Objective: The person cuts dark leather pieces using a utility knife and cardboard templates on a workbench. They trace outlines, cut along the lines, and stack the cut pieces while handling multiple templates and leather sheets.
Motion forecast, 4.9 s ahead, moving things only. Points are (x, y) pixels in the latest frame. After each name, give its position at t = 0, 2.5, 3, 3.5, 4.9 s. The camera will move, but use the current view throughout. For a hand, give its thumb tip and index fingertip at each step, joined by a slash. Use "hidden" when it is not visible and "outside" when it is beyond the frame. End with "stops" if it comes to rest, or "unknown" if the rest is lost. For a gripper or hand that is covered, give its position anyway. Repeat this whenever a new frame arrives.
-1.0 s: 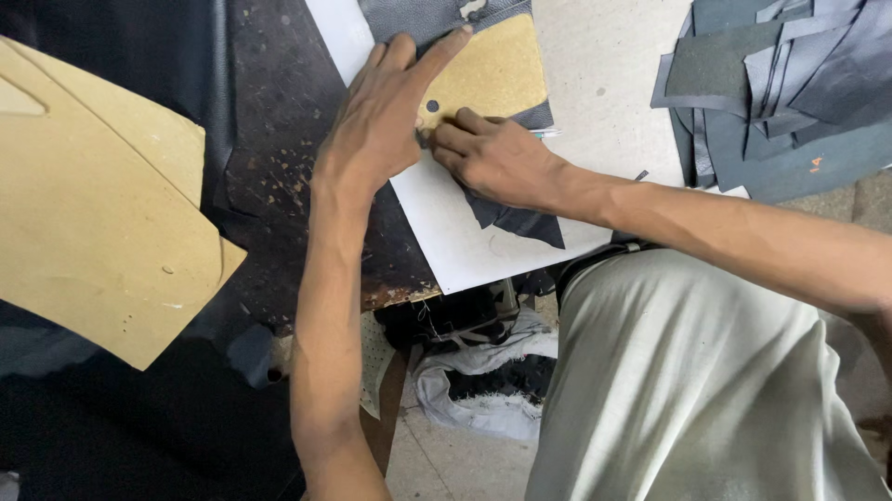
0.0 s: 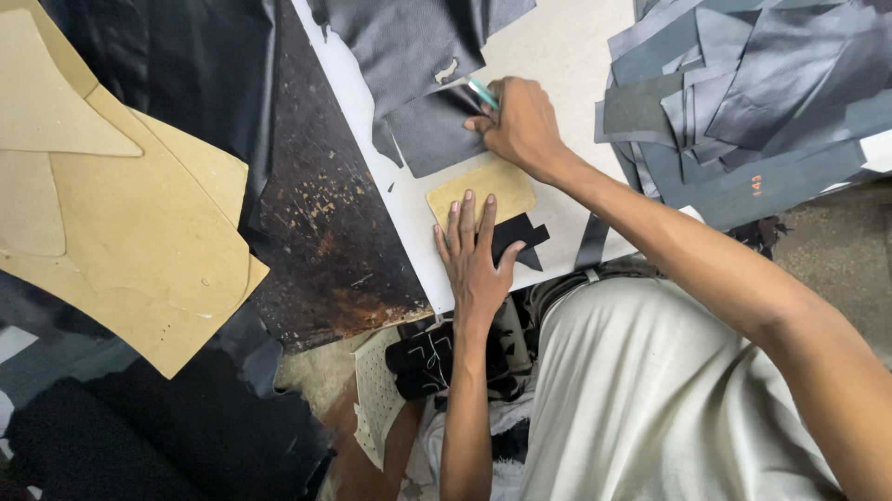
small yellow cardboard template: (481, 193) (470, 276) (478, 363) (476, 313) (344, 247)
small black leather rectangle: (435, 129) outside hidden hidden hidden
glossy black leather hide: (411, 42) (411, 42) (368, 10) (170, 281) hidden
dark leather offcut: (519, 241) (510, 283) hidden hidden hidden
left hand: (522, 248)/(490, 200) (479, 277)/(454, 272) (477, 354)/(474, 345) (482, 323)/(481, 310) (711, 186)/(713, 193)
right hand: (472, 127)/(502, 114) outside outside (220, 194)/(196, 151) (781, 202)/(723, 96)

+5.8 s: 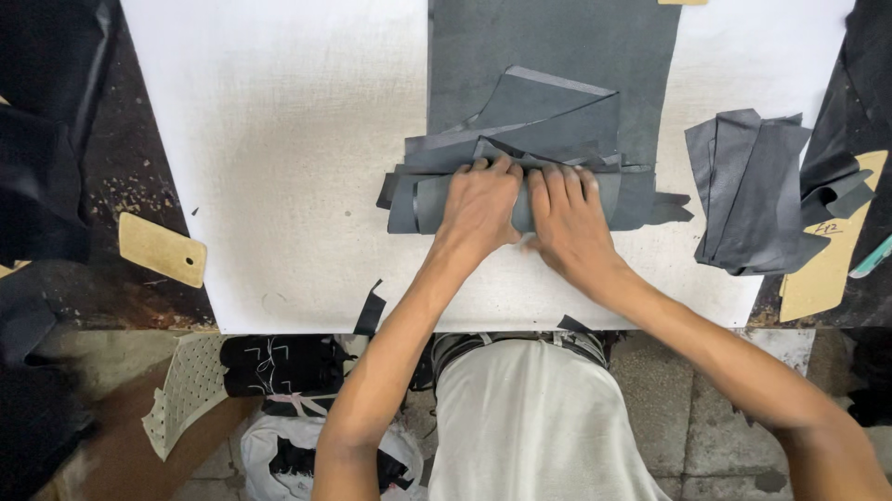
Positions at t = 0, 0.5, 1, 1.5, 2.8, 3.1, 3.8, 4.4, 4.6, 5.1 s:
grey leather bundle: (527, 199) (528, 162) (532, 78) outside (413, 292) (366, 396) (254, 351) (262, 339) (266, 318) (266, 318)
left hand: (510, 234)/(511, 178) (505, 202)/(515, 125) (515, 122)/(537, 43) outside (415, 301)/(383, 265) (357, 400)/(351, 370) (407, 418)/(410, 410) (446, 420)/(442, 418) (393, 399)/(386, 393) (400, 289)/(379, 270)
right hand: (533, 240)/(539, 173) (548, 206)/(543, 130) (574, 162)/(574, 53) (581, 8)/outside unknown

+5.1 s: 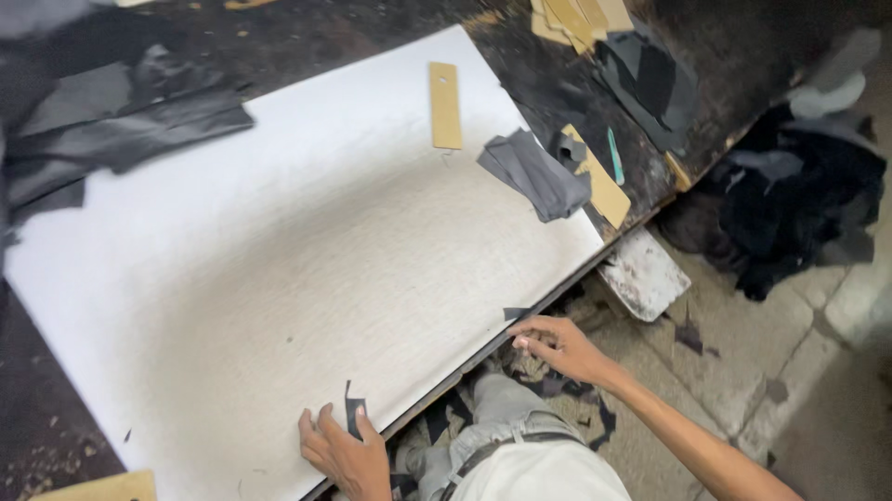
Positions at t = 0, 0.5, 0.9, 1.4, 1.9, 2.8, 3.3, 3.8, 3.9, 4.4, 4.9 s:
stack of grey leather pieces: (648, 86) (648, 86) (648, 86) (648, 86) (690, 58) (633, 95) (481, 146) (142, 345) (139, 345) (163, 357) (163, 357)
left hand: (357, 423)/(328, 420) (409, 385)/(404, 401) (495, 296)/(491, 301) (640, 149)/(651, 110) (614, 154)/(638, 118) (612, 136)/(655, 104) (463, 242)/(470, 186) (244, 428)/(254, 419) (244, 455)/(253, 445) (241, 463)/(220, 460) (268, 447)/(251, 443)
right hand: (520, 346)/(508, 333) (709, 252)/(729, 205) (730, 156)/(750, 115) (641, 177)/(650, 185) (655, 129)/(659, 137) (580, 166)/(553, 158) (435, 192)/(408, 198) (158, 341)/(125, 307) (168, 351)/(139, 311) (222, 439)/(169, 396) (241, 402)/(172, 398)

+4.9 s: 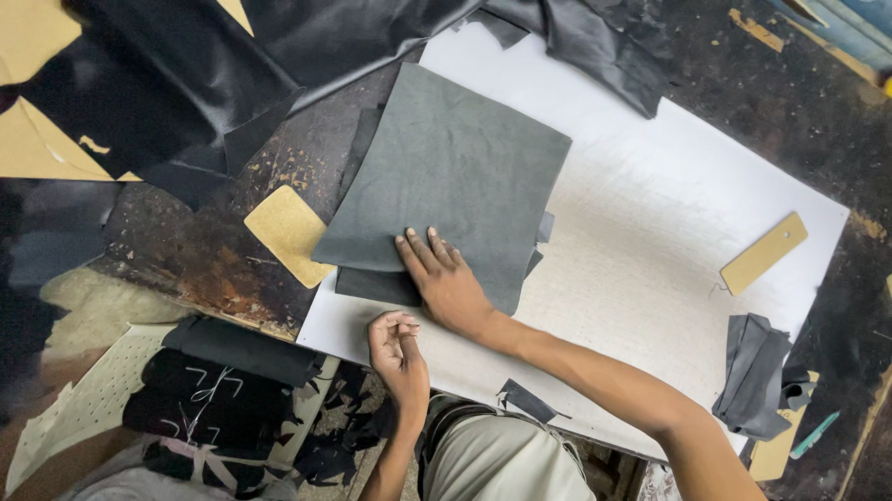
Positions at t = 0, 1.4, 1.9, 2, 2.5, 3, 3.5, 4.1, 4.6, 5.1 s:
large grey leather panel: (449, 184) (680, 215) (657, 212) (674, 215) (642, 299) (635, 327) (635, 296) (649, 270) stops
small blue-grey leather pieces: hidden (468, 228) (468, 228) (468, 228) (468, 228) (468, 228) (468, 228) (468, 228) (472, 221) (556, 261)
left hand: (405, 327)/(404, 314) (516, 376)/(520, 357) (517, 415)/(508, 404) (521, 411)/(513, 397) (530, 383)/(535, 380) (538, 392)/(529, 390) (532, 427)/(507, 401) (394, 336)/(393, 326) (402, 296)/(393, 275) (415, 305)/(394, 291)
right hand: (427, 282)/(405, 233) (707, 270)/(718, 268) (692, 185)/(721, 179) (700, 200)/(723, 202) (638, 428)/(625, 411) (615, 452)/(603, 440) (578, 346)/(592, 311) (595, 304)/(619, 274) (439, 280)/(452, 240) (615, 298)/(602, 272)

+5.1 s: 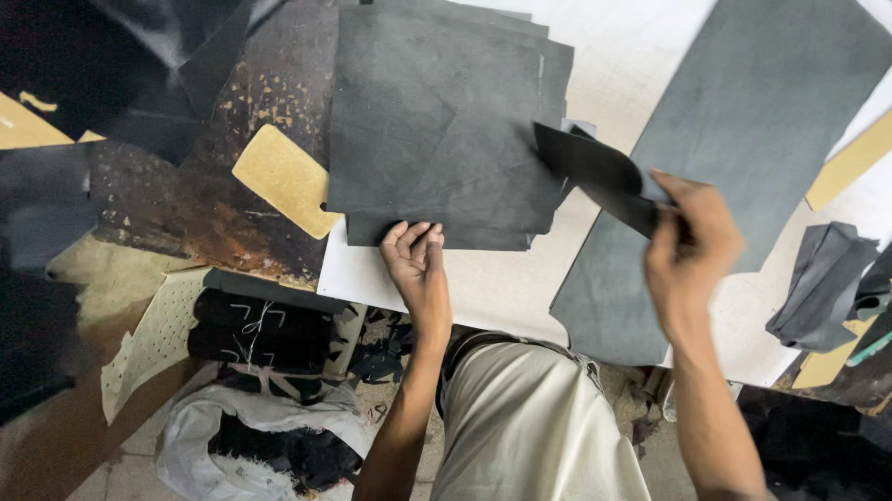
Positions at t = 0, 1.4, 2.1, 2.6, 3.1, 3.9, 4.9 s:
small blue-grey leather pieces: (599, 174) (636, 295) (636, 295) (636, 295) hidden hidden hidden
rectangular dark grey leather panels: (439, 122) (484, 125) (702, 220) (787, 231) (710, 266) (711, 285) (663, 271)
left hand: (434, 234)/(410, 220) (447, 115)/(440, 83) (600, 249)/(624, 237) (688, 216)/(721, 217) (596, 308)/(619, 295) (563, 319)/(578, 306) (431, 125)/(410, 74)
right hand: (672, 216)/(659, 186) (678, 311)/(684, 301) (702, 256)/(694, 249) (712, 226)/(733, 213) (678, 261)/(693, 247) (675, 291)/(707, 269) (545, 157)/(558, 151)

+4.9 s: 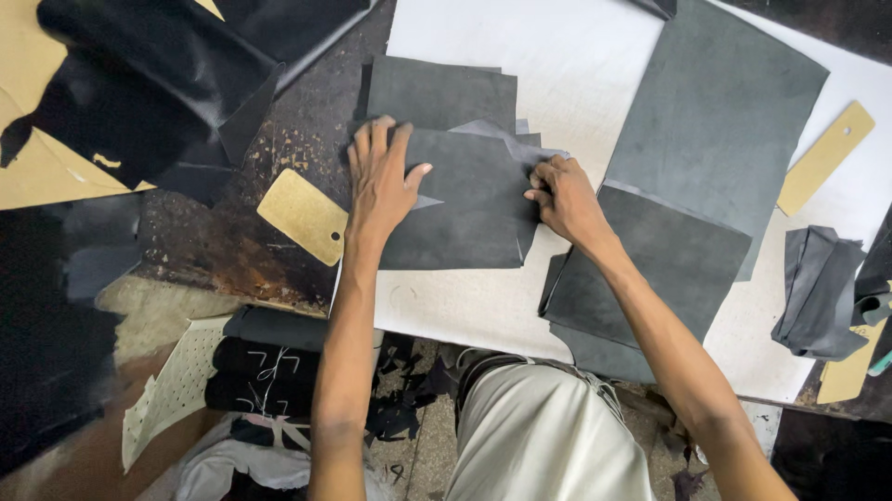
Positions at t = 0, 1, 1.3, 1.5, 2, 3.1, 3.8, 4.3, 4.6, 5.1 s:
stack of grey leather pieces: (449, 164) (449, 164) (449, 164) (449, 164) (449, 164) (449, 164) (449, 164) (449, 164) (455, 188) (457, 190)
rectangular dark grey leather panels: (648, 271) (648, 271) (648, 271) (648, 271) (648, 271) (648, 271) (648, 271) (684, 183) stops
curved grey leather strip: (453, 164) (329, 200) (313, 200) (311, 188) (311, 199) stops
grey leather panels with curved notch: (443, 95) (443, 95) (447, 170) (445, 147) (773, 339) (661, 232) (649, 248) (697, 251) (671, 250) (658, 250)
left hand: (427, 166)/(407, 125) (310, 261)/(281, 239) (309, 270)/(277, 252) (308, 269)/(270, 250) (402, 271)/(395, 253) (387, 235)/(370, 217) (387, 232)/(374, 215) (397, 187)/(384, 143) (390, 189)/(382, 146) (388, 176)/(378, 152)
right hand: (530, 189)/(541, 182) (430, 169)/(436, 132) (420, 276)/(411, 242) (464, 205)/(456, 193) (828, 343)/(844, 365) (640, 310)/(625, 276) (586, 331)/(593, 293) (740, 257)/(730, 271) (732, 253)/(719, 254) (726, 253)/(719, 258)

